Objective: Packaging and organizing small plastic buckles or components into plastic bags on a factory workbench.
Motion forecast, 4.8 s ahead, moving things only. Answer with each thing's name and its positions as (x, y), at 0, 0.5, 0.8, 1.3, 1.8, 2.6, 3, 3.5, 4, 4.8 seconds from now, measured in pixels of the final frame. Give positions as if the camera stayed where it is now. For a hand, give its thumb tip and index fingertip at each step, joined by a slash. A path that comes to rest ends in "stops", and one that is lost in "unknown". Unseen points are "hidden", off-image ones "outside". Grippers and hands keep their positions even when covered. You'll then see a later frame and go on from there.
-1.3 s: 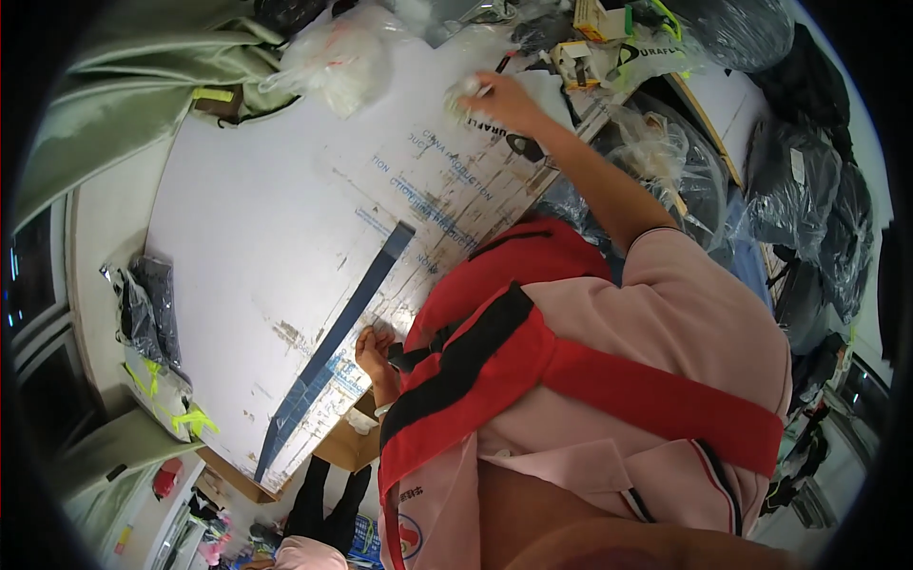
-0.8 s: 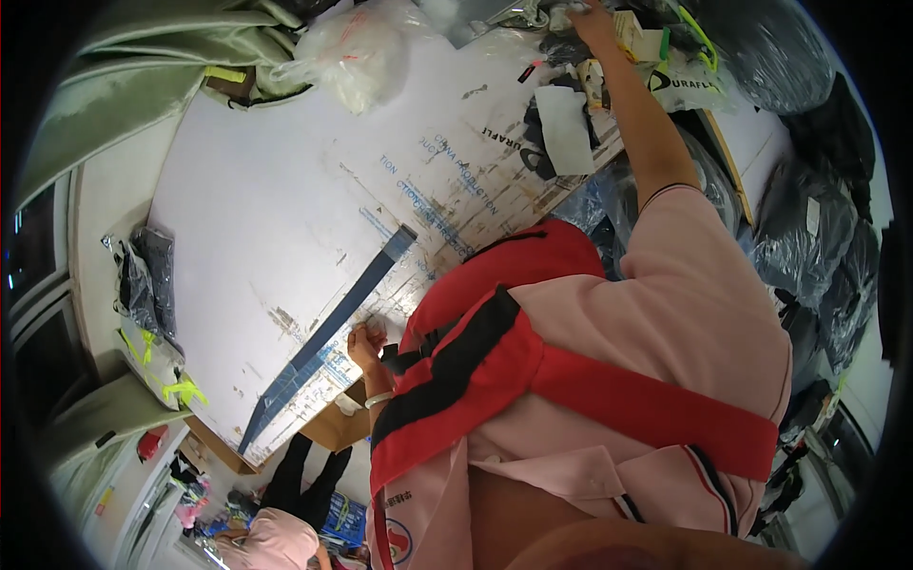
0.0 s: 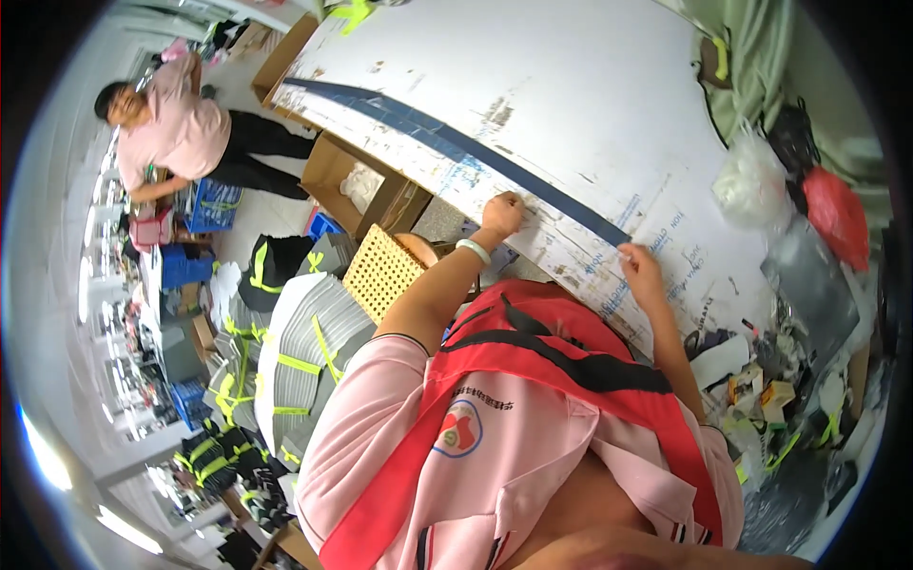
stool with square woven wicker seat: (382, 272) (382, 272) (393, 282) (402, 277) (397, 271) stops
left hand: (519, 199)/(521, 207) (450, 260)/(449, 253) (395, 315)/(383, 309) (415, 315)/(410, 319) (420, 310)/(413, 310) (418, 310)/(415, 308) (413, 314)/(414, 313) stops
right hand: (626, 260)/(625, 249) (625, 248)/(627, 247) (629, 243)/(628, 242) (638, 236)/(637, 235) (633, 234)/(638, 223) unknown

